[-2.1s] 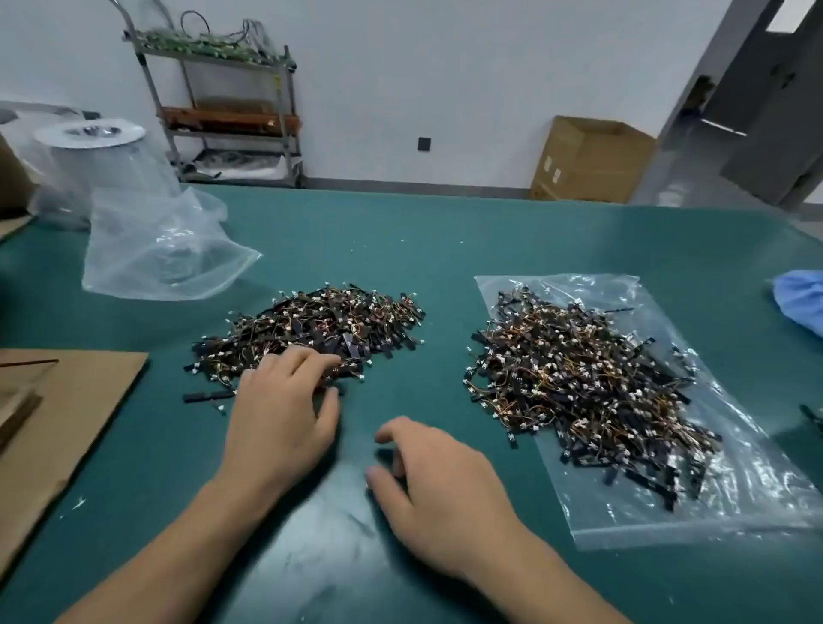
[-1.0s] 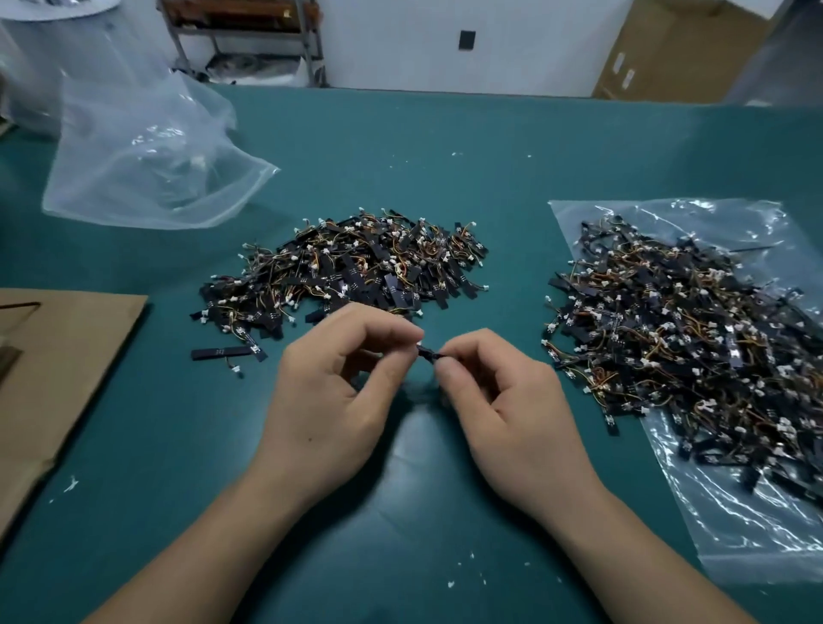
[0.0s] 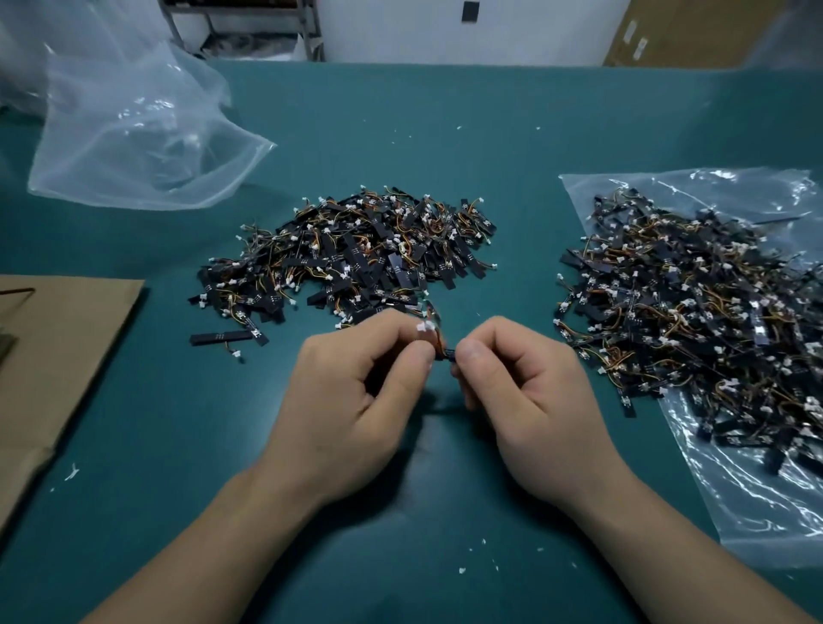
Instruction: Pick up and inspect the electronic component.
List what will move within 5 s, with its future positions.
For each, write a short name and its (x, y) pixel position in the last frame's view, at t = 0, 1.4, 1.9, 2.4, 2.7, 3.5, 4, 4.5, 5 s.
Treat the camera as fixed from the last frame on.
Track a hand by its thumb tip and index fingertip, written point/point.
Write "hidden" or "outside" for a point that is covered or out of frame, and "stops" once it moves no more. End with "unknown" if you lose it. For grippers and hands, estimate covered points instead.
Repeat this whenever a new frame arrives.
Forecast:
small black circuit strip with wire and white plug: (445, 354) (444, 367) (444, 366) (446, 367) (446, 365) (446, 382) hidden hidden hidden
small black circuit strip with wire and white plug: hidden (438, 382) (438, 382) (438, 382) (438, 382) (438, 382) (443, 373) (439, 347) (448, 337)
left hand: (423, 336)/(438, 351) (425, 357)/(422, 400) (424, 355)/(427, 401) (427, 359)/(428, 399) (431, 359)/(432, 403) (423, 364)/(419, 409) (452, 387)/(435, 370) (412, 337)/(417, 341) (424, 348)/(436, 349)
right hand: (464, 340)/(465, 382) (456, 362)/(456, 395) (456, 363)/(451, 391) (456, 365)/(457, 395) (459, 364)/(457, 394) (463, 375)/(477, 424) (480, 330)/(454, 348) (462, 341)/(452, 368) (443, 364)/(447, 379)

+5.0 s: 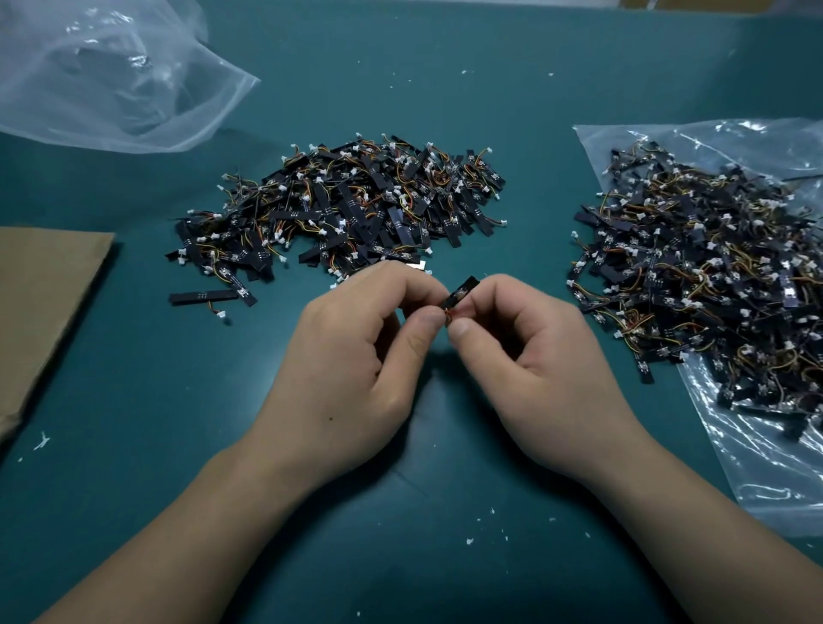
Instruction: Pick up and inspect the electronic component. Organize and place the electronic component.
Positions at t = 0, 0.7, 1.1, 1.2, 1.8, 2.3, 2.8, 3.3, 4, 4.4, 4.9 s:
small black circuit strip with wire and white plug: (458, 295) (470, 326) (460, 338) (460, 335) (461, 342) (459, 353) hidden hidden hidden hidden hidden
small black circuit strip with wire and white plug: hidden hidden hidden hidden hidden hidden (360, 299) (381, 289) (472, 314) (456, 310) (453, 320)
left hand: (431, 307)/(444, 308) (442, 328)/(442, 359) (440, 334)/(418, 377) (441, 332)/(420, 377) (442, 337)/(417, 382) (438, 340)/(415, 381) (385, 297)/(374, 279) (381, 290)/(362, 314) (447, 305)/(436, 316) (437, 311)/(432, 364) (431, 314)/(415, 366)
right hand: (451, 325)/(456, 340) (492, 317)/(514, 369) (482, 329)/(492, 379) (482, 326)/(493, 380) (484, 333)/(495, 384) (479, 353)/(512, 401) (478, 305)/(458, 304) (471, 308)/(455, 315) (491, 294)/(481, 342) (480, 298)/(467, 333) (470, 311)/(467, 346)

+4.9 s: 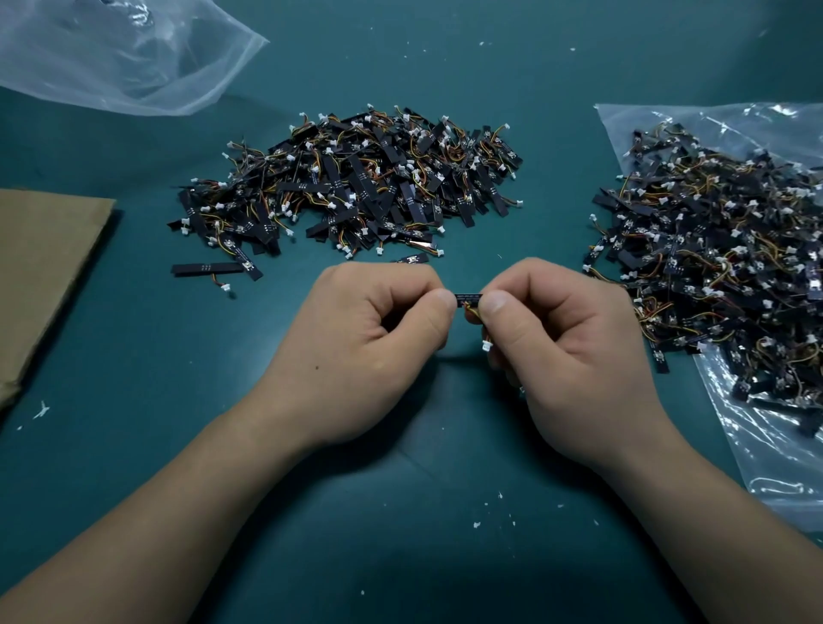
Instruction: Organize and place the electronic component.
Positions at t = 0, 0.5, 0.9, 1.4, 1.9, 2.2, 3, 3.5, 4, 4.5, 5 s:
small black circuit strip with wire and white plug: (468, 300) (465, 308) (464, 314) (452, 330) (458, 325) (484, 269) hidden hidden hidden hidden hidden
small black circuit strip with wire and white plug: (411, 260) (411, 260) (411, 260) (411, 260) (411, 260) (411, 260) (464, 277) (452, 323) (471, 300) (472, 306) (467, 315)
left hand: (445, 293)/(427, 347) (441, 298)/(421, 353) (448, 301)/(419, 353) (430, 310)/(396, 357) (434, 311)/(402, 357) (388, 236)/(413, 249) (430, 269)/(429, 274) (456, 290)/(432, 277) (450, 293)/(441, 340) (442, 304)/(437, 346) (443, 312)/(413, 355)
right hand: (486, 292)/(482, 328) (488, 301)/(486, 345) (487, 308)/(483, 350) (471, 322)/(482, 371) (474, 321)/(502, 372) (506, 292)/(520, 354) (490, 277)/(473, 317) (479, 293)/(489, 352) (493, 285)/(482, 335) (492, 296)/(487, 341) (494, 302)/(497, 352)

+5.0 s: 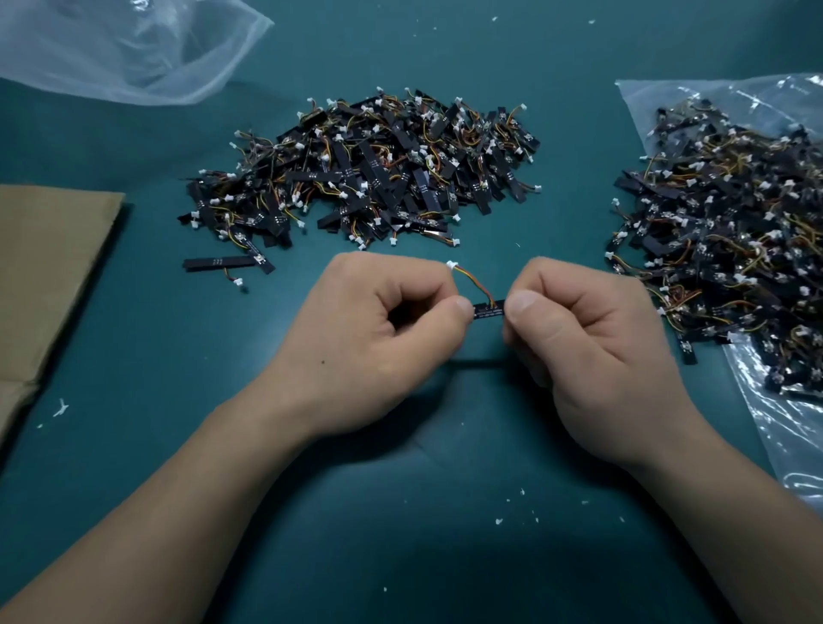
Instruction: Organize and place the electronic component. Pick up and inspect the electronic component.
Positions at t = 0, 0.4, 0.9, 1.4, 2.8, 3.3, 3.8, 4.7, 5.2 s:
small black circuit strip with wire and white plug: hidden hidden hidden hidden hidden (434, 292) (485, 254) (487, 261) (485, 281)
small black circuit strip with wire and white plug: hidden hidden hidden hidden (455, 311) (493, 340) stops
small black circuit strip with wire and white plug: hidden hidden hidden hidden (455, 276) (476, 274) stops
left hand: (462, 306)/(432, 351) (453, 313)/(424, 354) (456, 309)/(428, 352) (405, 247)/(428, 246) (432, 279)/(415, 212) (426, 282)/(434, 275) (463, 249)/(469, 247) (474, 261)/(452, 323) (452, 267)/(459, 309)
right hand: (516, 294)/(519, 346) (511, 309)/(540, 360) (507, 312)/(533, 365) (647, 213)/(597, 190) (521, 271)/(484, 289) (514, 274)/(480, 294) (492, 278)/(490, 249) (514, 262)/(498, 284) (500, 284)/(484, 321)

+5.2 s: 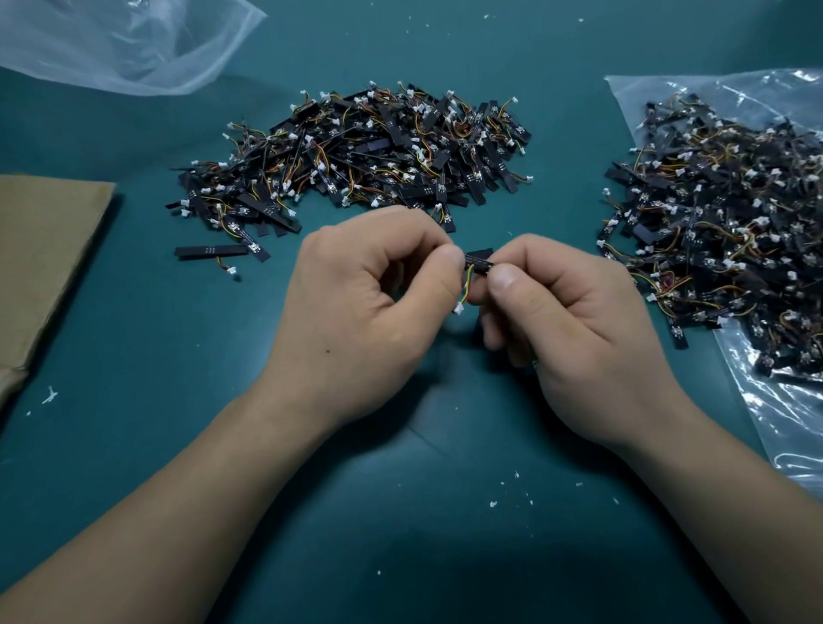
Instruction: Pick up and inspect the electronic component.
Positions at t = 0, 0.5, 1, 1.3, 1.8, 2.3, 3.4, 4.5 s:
small black circuit strip with wire and white plug: (477, 264) (486, 274) (486, 275) (481, 279) (473, 277) (478, 290) hidden hidden
small black circuit strip with wire and white plug: (485, 317) (485, 317) (485, 317) (485, 317) (485, 317) (485, 317) (485, 317) (481, 269)
left hand: (444, 250)/(451, 292) (452, 260)/(455, 300) (455, 267)/(457, 303) (451, 265)/(452, 303) (445, 259)/(438, 301) (444, 277)/(441, 318) (433, 272)/(430, 267) (468, 257)/(462, 264)
right hand: (492, 266)/(476, 304) (502, 273)/(488, 313) (504, 272)/(491, 315) (496, 276)/(489, 322) (492, 274)/(477, 309) (498, 287)/(489, 334) (520, 250)/(506, 232) (497, 263)/(488, 237)

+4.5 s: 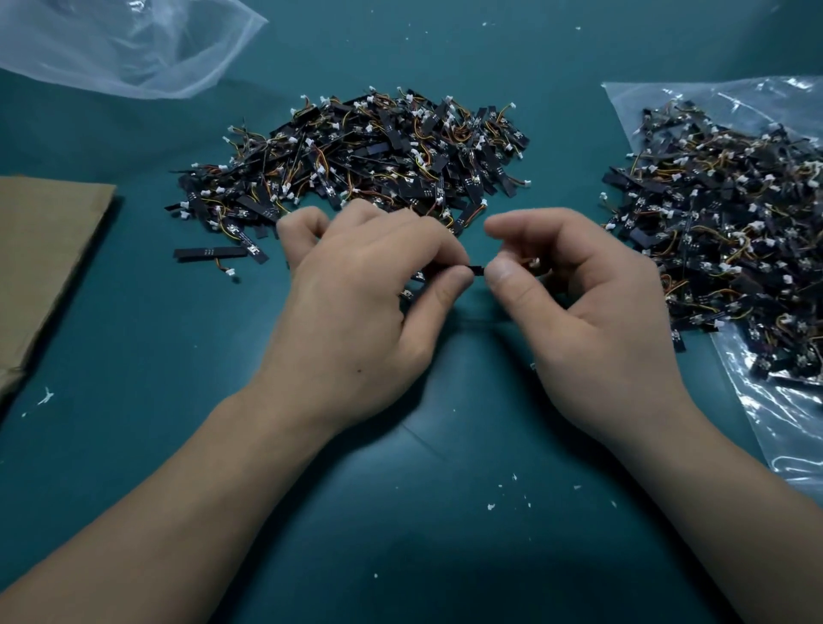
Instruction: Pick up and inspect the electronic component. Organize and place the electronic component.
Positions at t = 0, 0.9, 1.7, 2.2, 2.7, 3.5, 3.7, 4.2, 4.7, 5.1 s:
small black circuit strip with wire and white plug: hidden hidden hidden hidden hidden (419, 275) (426, 278) (477, 270) stops
left hand: (466, 259)/(460, 266) (461, 253)/(460, 277) (460, 264)/(460, 284) (461, 263)/(459, 283) (451, 266)/(449, 284) (421, 274)/(432, 268) (427, 269)/(428, 273) (470, 259)/(463, 243) (460, 259)/(468, 256) (460, 257)/(462, 272)
right hand: (495, 266)/(486, 239) (503, 260)/(485, 286) (507, 262)/(488, 288) (506, 264)/(484, 290) (504, 266)/(482, 300) (518, 245)/(496, 254) (506, 254)/(488, 266) (496, 258)/(480, 300) (511, 250)/(483, 300) (498, 268)/(482, 294)

